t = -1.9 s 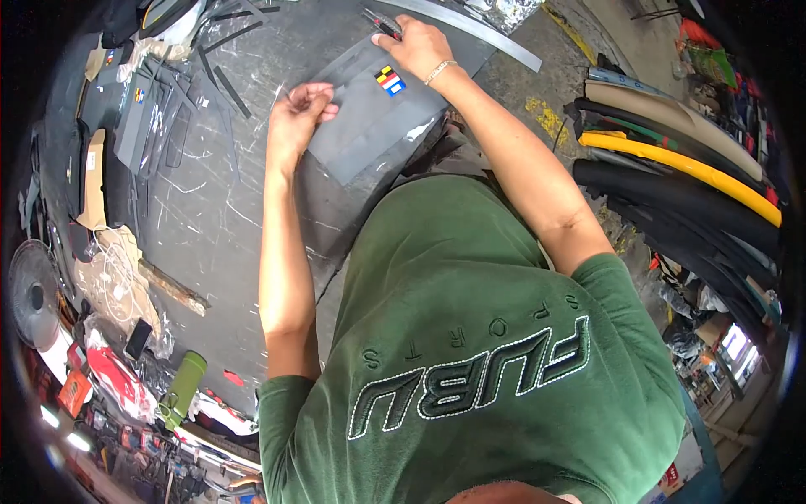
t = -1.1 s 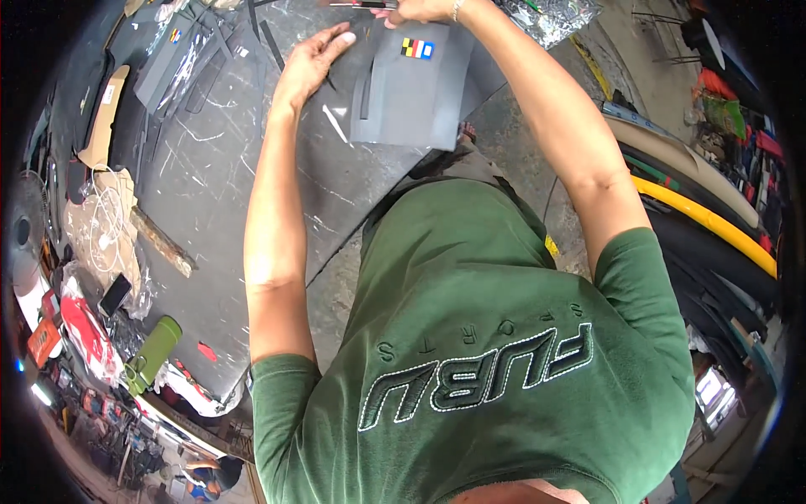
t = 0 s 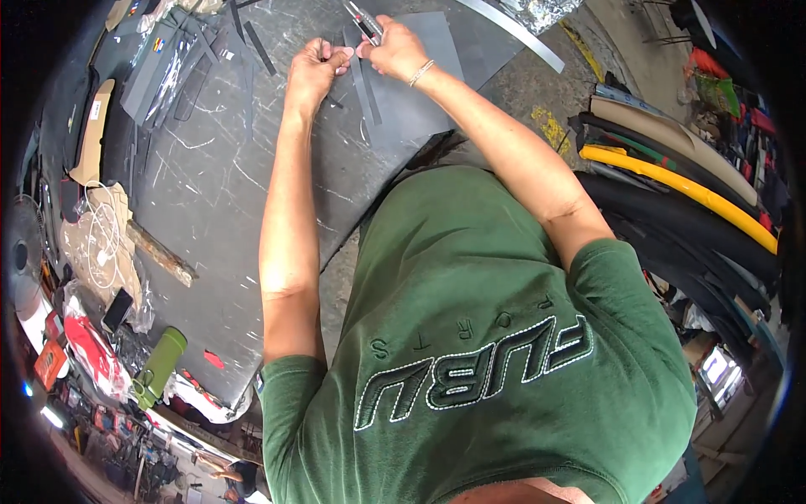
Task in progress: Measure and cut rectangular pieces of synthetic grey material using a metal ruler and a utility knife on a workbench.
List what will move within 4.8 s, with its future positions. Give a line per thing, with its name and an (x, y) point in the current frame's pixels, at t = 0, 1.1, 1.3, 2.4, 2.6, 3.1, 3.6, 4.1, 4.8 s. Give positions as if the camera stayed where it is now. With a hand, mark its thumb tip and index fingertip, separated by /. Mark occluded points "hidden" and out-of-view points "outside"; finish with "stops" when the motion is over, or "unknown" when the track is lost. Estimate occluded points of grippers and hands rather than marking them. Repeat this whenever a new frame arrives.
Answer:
grey sheet with coloured flag logo: (405, 96) (393, 81) (393, 81) (393, 81) (393, 81) (387, 85) (376, 100) (378, 100) (393, 88)
utility knife: (364, 23) (477, 112) (481, 109) (561, 68) (564, 59) (534, 41) (538, 57) (536, 68) (496, 112)
long metal ruler: (504, 21) (504, 21) (504, 21) (504, 21) (504, 21) (504, 21) outside (448, 5) (426, 58)
thin grey offcut strips: (345, 66) (290, 140) (310, 126) (236, 14) hidden hidden hidden hidden hidden
left hand: (354, 50)/(333, 57) (289, 107)/(290, 113) (310, 113)/(313, 108) outside/(250, 5) (240, 46)/(222, 58) (419, 111)/(384, 97) (403, 128)/(372, 111) (395, 134)/(343, 109) (389, 61)/(345, 39)
right hand: (358, 50)/(371, 37) (462, 118)/(472, 120) (462, 116)/(475, 119) (561, 79)/(562, 80) (558, 66)/(559, 71) (531, 47)/(531, 43) (526, 66)/(529, 51) (526, 72)/(530, 79) (492, 120)/(497, 113)

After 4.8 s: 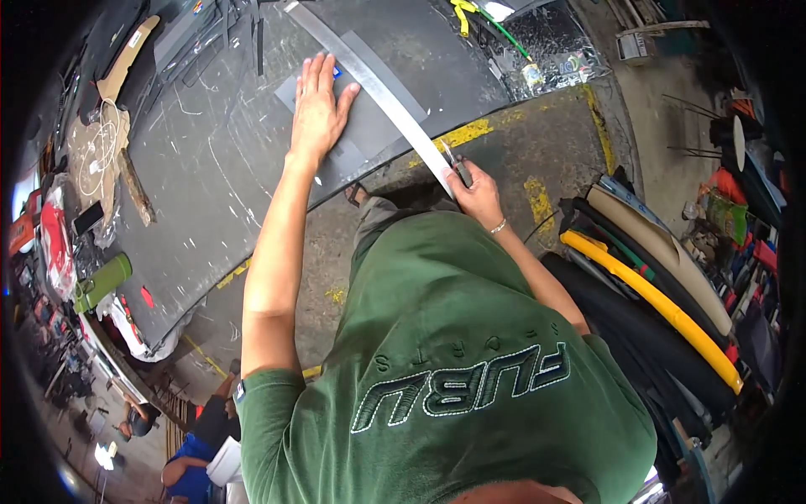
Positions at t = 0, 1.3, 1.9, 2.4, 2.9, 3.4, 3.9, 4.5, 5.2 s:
utility knife: (458, 166) (445, 129) stops
long metal ruler: (382, 96) (398, 97) (405, 103) (407, 101) (404, 103) (405, 103) (405, 103) (390, 86) (385, 83)
left hand: (363, 89)/(333, 57) (384, 92)/(351, 51) (387, 96)/(349, 48) unknown
right hand: (449, 172)/(461, 167) (433, 140)/(438, 145) (431, 135)/(440, 149) (431, 137)/(441, 151) (432, 138)/(439, 149) stops

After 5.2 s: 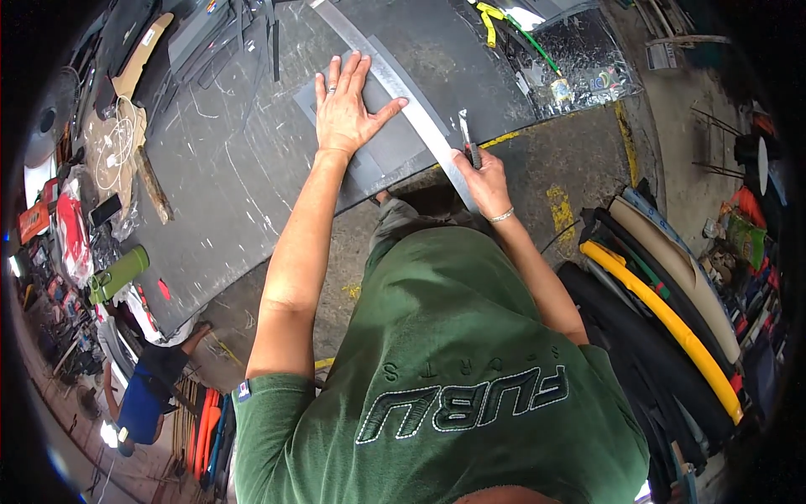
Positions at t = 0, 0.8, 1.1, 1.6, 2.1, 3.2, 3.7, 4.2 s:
utility knife: (470, 142) (472, 144) (471, 144) (470, 143) (470, 143) (534, 159) hidden hidden
long metal ruler: (403, 100) (405, 101) (404, 101) (406, 100) (407, 102) (425, 119) (416, 115) (409, 112)
right hand: (456, 154)/(461, 155) (456, 154)/(460, 155) (457, 154)/(460, 156) (457, 151)/(463, 161) (456, 151)/(466, 164) (516, 156)/(515, 162) (528, 251)/(530, 239) (536, 246)/(539, 235)

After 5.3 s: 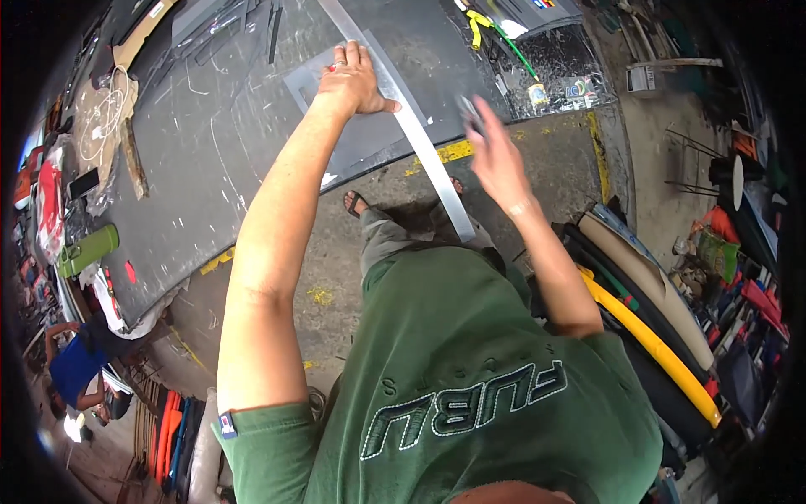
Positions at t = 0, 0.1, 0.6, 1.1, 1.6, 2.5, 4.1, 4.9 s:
utility knife: (470, 113) (420, 77) (397, 67) (396, 67) (397, 66) (416, 88) (445, 54) (417, 88)
long metal ruler: (405, 116) (410, 116) (410, 122) hidden hidden (424, 126) (416, 123) (415, 133)
right hand: (480, 133)/(487, 104) (434, 94)/(433, 61) (405, 76)/(397, 50) (405, 78)/(397, 51) (407, 76)/(395, 49) (428, 101)/(418, 71) outside/(414, 5) (418, 26)/(395, 36)

